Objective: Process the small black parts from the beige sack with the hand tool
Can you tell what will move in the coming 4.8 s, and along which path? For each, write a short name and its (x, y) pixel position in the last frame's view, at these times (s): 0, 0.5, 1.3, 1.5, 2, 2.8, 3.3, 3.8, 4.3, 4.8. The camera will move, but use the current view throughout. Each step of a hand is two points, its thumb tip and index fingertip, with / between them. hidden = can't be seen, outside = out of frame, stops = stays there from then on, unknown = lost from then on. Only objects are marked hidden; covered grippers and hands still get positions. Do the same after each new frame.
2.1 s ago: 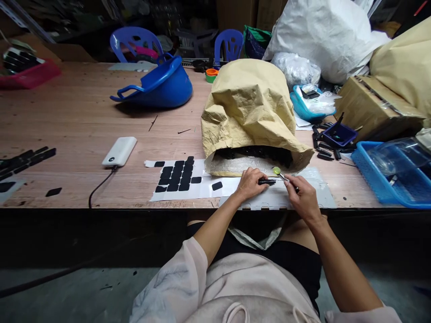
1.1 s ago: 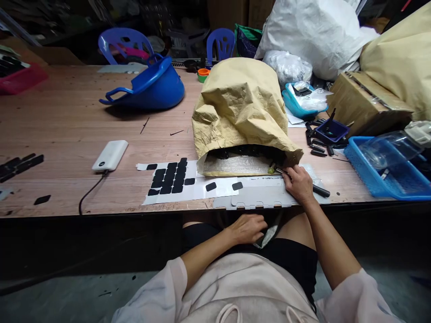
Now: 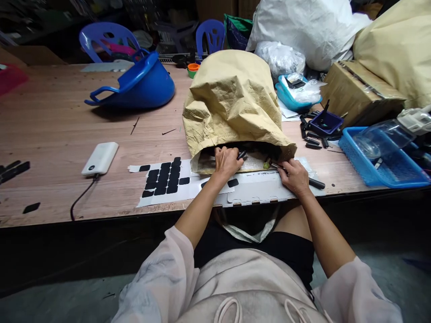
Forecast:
small mallet with yellow head and black grip: (292, 174) (291, 173) (284, 190) (284, 187) (293, 175) (292, 175) (292, 174) (294, 175) (285, 191) (289, 179)
small black plastic part: (240, 155) (256, 177) (256, 176) (257, 176) (262, 182) hidden hidden hidden hidden hidden
small black plastic part: hidden hidden hidden hidden hidden hidden (260, 164) (256, 175) stops
left hand: (242, 160)/(240, 159) (259, 181)/(258, 177) (259, 179)/(259, 176) (259, 180)/(259, 176) (264, 187)/(263, 183) (250, 162)/(253, 160) (255, 166)/(257, 162) (257, 179)/(256, 174) (260, 180)/(259, 174) (261, 180)/(257, 171)
right hand: (279, 168)/(278, 167) (278, 167)/(278, 167) (272, 184)/(266, 177) (273, 178)/(268, 171) (279, 168)/(278, 166) (278, 168)/(278, 166) (278, 168)/(277, 166) (280, 167)/(278, 166) (274, 180)/(270, 175) (272, 172)/(269, 167)

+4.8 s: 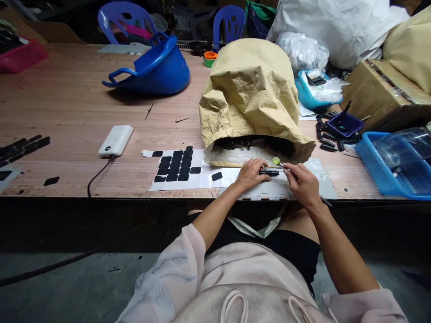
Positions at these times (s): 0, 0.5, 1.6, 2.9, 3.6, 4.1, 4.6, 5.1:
small black plastic part: (268, 172) (283, 198) hidden hidden hidden hidden hidden hidden
small black plastic part: hidden hidden hidden (267, 172) (267, 172) (279, 203) hidden hidden
left hand: (269, 178)/(267, 169) (279, 204)/(276, 197) (275, 140)/(267, 139) (268, 177)/(267, 173) (268, 177)/(267, 173) (276, 205)/(277, 202) (264, 222)/(269, 216) (261, 154)/(265, 145)

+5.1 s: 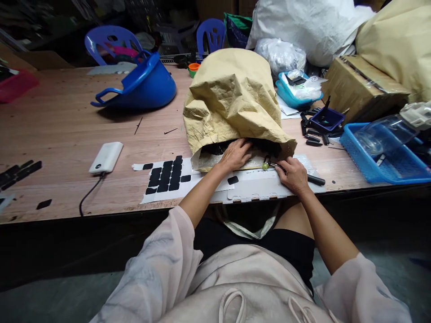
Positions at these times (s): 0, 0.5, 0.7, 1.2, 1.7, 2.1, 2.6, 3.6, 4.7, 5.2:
small mallet with yellow head and black grip: (292, 171) (290, 172) (290, 172) (292, 172) (291, 172) (290, 172) (291, 171) (282, 189) (298, 177) (297, 176)
small black plastic part: hidden hidden hidden hidden hidden (255, 165) (258, 175) (258, 173) hidden hidden
left hand: (250, 156)/(253, 146) (280, 144)/(274, 137) (275, 145)/(271, 136) (256, 148)/(261, 144) (248, 161)/(248, 158) (256, 170)/(254, 167) (257, 179)/(257, 174) (261, 177)/(259, 174) (258, 218)/(261, 210) (252, 194)/(285, 203)
right hand: (276, 166)/(276, 166) (276, 167)/(275, 165) (276, 167)/(275, 164) (276, 167)/(275, 165) (276, 167)/(275, 165) (276, 166)/(275, 165) (277, 166)/(275, 164) (270, 182)/(264, 172) (284, 167)/(283, 164) (284, 167)/(283, 164)

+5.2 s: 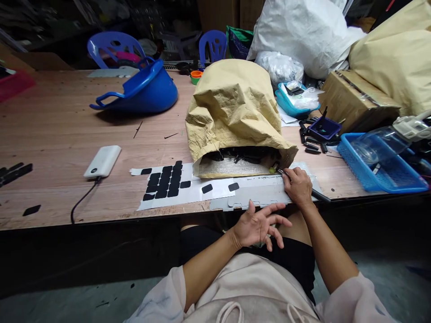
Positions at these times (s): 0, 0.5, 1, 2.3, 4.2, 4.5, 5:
left hand: (253, 202)/(286, 210) (265, 225)/(290, 220) (252, 160)/(254, 155) (256, 185)/(256, 180) (254, 224)/(260, 217) (273, 257)/(277, 243) (253, 162)/(254, 161)

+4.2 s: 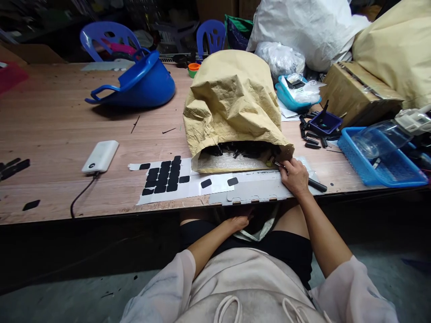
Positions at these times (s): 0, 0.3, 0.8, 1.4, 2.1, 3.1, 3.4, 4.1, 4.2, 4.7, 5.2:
small mallet with yellow head and black grip: (294, 175) (294, 175) (293, 175) (293, 175) (286, 188) (289, 172) stops
small black plastic part: hidden hidden hidden (254, 175) (255, 174) (271, 199) hidden hidden hidden hidden hidden
left hand: (253, 218)/(259, 212) (272, 249)/(276, 237) (252, 157)/(253, 156) (255, 178)/(255, 174) (256, 177)/(256, 174) (269, 203)/(269, 197) (253, 218)/(257, 212) (241, 151)/(239, 148) (241, 152)/(238, 149) (238, 155)/(236, 148) (234, 158)/(232, 155)
right hand: (281, 167)/(280, 165) (281, 167)/(279, 165) (280, 167)/(279, 165) (281, 166)/(279, 165) (273, 179)/(267, 171) (275, 167)/(274, 164) stops

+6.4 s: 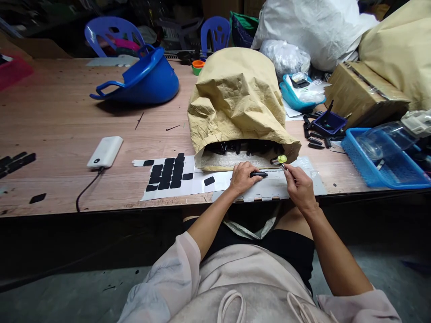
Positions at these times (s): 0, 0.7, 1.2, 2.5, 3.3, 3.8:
small mallet with yellow head and black grip: (298, 183) (283, 190) (297, 175) (296, 174) (295, 174) (298, 177)
left hand: (261, 177)/(260, 173) (262, 177)/(260, 173) (261, 178)/(260, 173) (258, 183)/(259, 184) (256, 177)/(257, 174) (259, 177)/(259, 173)
right hand: (286, 171)/(281, 164) (271, 180)/(266, 174) (283, 166)/(282, 164) (283, 167)/(281, 164) (282, 167)/(281, 164) (285, 165)/(282, 161)

